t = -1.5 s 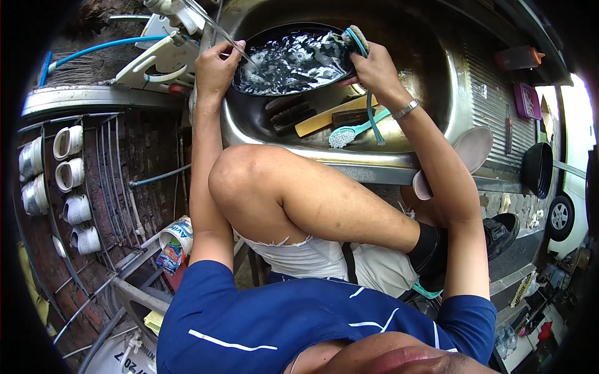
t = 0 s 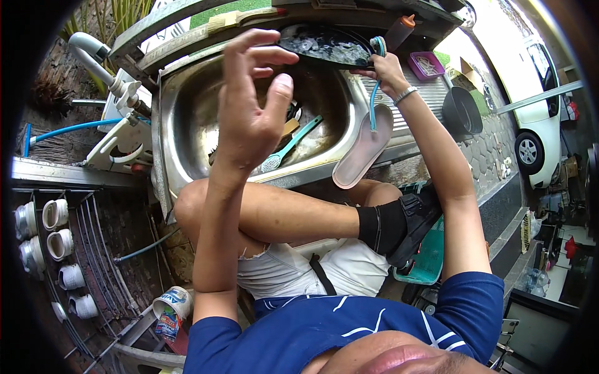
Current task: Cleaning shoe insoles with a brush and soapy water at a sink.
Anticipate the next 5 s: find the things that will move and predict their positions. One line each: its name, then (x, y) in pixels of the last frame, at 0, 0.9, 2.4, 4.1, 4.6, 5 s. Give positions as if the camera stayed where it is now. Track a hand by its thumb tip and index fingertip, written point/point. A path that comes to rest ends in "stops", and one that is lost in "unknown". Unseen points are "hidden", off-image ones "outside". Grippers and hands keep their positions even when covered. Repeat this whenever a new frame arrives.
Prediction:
black oval pan: (326, 47) (381, 67) (371, 64) stops
teal long-handled scrub brush: (376, 84) (414, 103) (386, 104) stops
squeeze bottle with orange cap: (400, 33) (400, 33) (400, 20) (456, 21) (430, 24) (415, 27)
left hand: (281, 80)/(269, 37) (314, 155)/(304, 138) (325, 166)/(315, 151) (326, 164)/(314, 153) (318, 163)/(307, 151) (317, 162)/(308, 149)
right hand: (367, 57)/(362, 58) (413, 79)/(412, 85) (405, 25)/(417, 14) (474, 33)/(464, 10) unknown

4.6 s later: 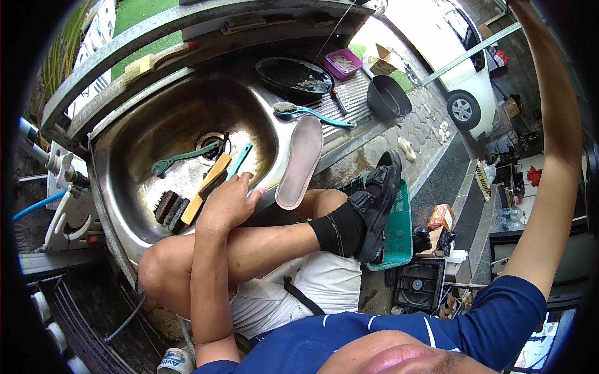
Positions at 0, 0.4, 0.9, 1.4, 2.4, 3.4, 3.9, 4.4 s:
teal long-handled scrub brush: (314, 114) (314, 114) (314, 114) (314, 114) (314, 114) (298, 100) (327, 70) (339, 140)
squeeze bottle with orange cap: (352, 22) (337, 27) (323, 33) (321, 40) stops
pinkish-brown shoe insole: (300, 162) (300, 162) (300, 162) (300, 162) (300, 162) (300, 162) (300, 162) (314, 151)
left hand: (265, 188)/(252, 177) (264, 187)/(252, 176) (267, 189)/(253, 180) (270, 190)/(255, 180) (271, 190)/(256, 181) (281, 182)/(275, 165) (328, 183)/(321, 159) (339, 176)/(323, 150)

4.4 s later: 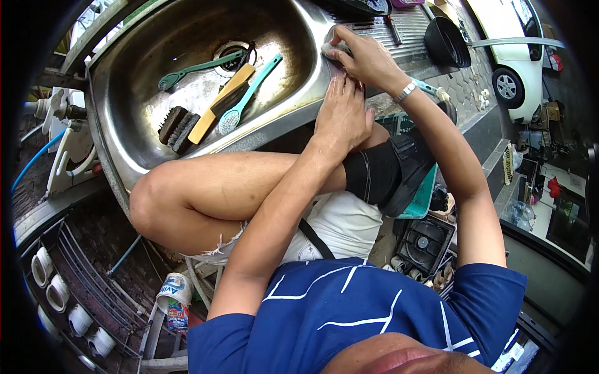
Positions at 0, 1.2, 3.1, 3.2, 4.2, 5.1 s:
teal long-handled scrub brush: (374, 67) (362, 93) (348, 68) (349, 67) (367, 78) (350, 67)
pinkish-brown shoe insole: (344, 75) (371, 103) (371, 103) (371, 103) (342, 77) (337, 78)
right hand: (329, 55)/(334, 43) (328, 70)/(337, 59) (328, 51)/(337, 42) (328, 50)/(337, 42) (332, 56)/(339, 44) (328, 54)/(333, 43)

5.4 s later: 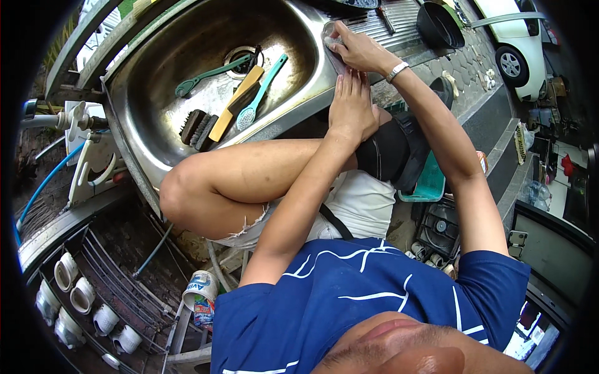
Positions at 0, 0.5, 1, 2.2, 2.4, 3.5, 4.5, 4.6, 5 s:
teal long-handled scrub brush: (356, 55) (364, 60) (369, 68) (381, 80) (346, 62) (385, 68) (384, 59) (381, 64) (386, 66)
pinkish-brown shoe insole: (343, 69) (352, 72) (351, 72) (349, 76) (350, 73) (354, 70) (351, 70) (348, 71) (356, 71)
right hand: (333, 46)/(337, 36) (339, 54)/(341, 43) (342, 61)/(343, 50) (334, 70)/(335, 58) (318, 52)/(324, 42) (349, 70)/(344, 58) (345, 66)/(341, 54) (344, 67)/(339, 56) (344, 71)/(338, 59)

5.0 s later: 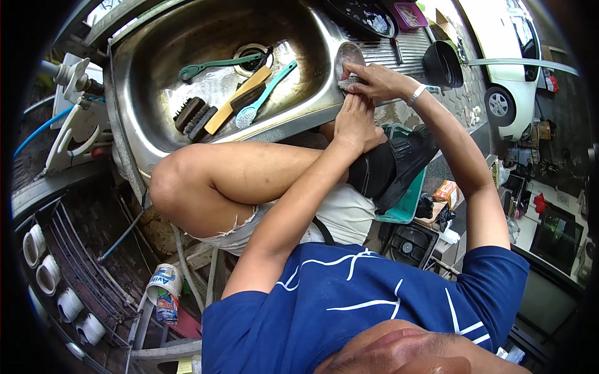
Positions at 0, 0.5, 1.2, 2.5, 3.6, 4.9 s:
teal long-handled scrub brush: (386, 87) (366, 80) (369, 85) (361, 66) (230, 82) (230, 65)
pinkish-brown shoe insole: (354, 86) (345, 85) (351, 87) (333, 83) (195, 94) (190, 66)
left hand: (380, 125)/(367, 91) (379, 121)/(367, 88) (380, 123)/(367, 89) (116, 67)/(87, 57) (121, 83)/(100, 68) (63, 111)/(57, 99)
right hand: (345, 84)/(341, 72) (339, 68)/(341, 56) (341, 73)/(343, 62) (344, 73)/(356, 72) (191, 75)/(194, 72) (201, 37)/(203, 40)

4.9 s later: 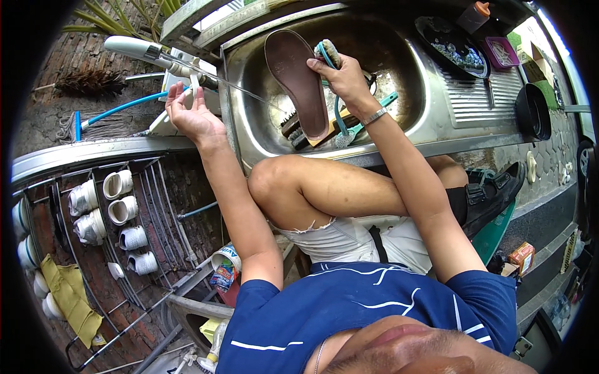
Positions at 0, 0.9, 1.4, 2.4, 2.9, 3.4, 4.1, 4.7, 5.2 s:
teal long-handled scrub brush: (335, 92) (382, 64) (394, 55) (391, 56) (391, 56) (393, 58) (392, 58) (393, 60) (397, 73)
pinkish-brown shoe insole: (299, 86) (346, 66) (351, 73) (348, 81) (348, 81) (351, 83) (353, 83) (351, 83) (316, 62)
left hand: (180, 96)/(174, 85) (327, 45)/(320, 35) (298, 43)/(308, 35) (284, 41)/(305, 37) (276, 47)/(299, 36) (280, 50)/(310, 40) (287, 53)/(313, 42) (285, 54)/(311, 42) (236, 56)/(249, 40)
right hand: (309, 62)/(311, 65) (359, 43)/(356, 41) (366, 43)/(363, 40) (363, 49)/(358, 43) (362, 41)/(359, 44) (364, 43)/(360, 45) (364, 45)/(359, 46) (364, 44)/(359, 47) (365, 48)/(362, 52)

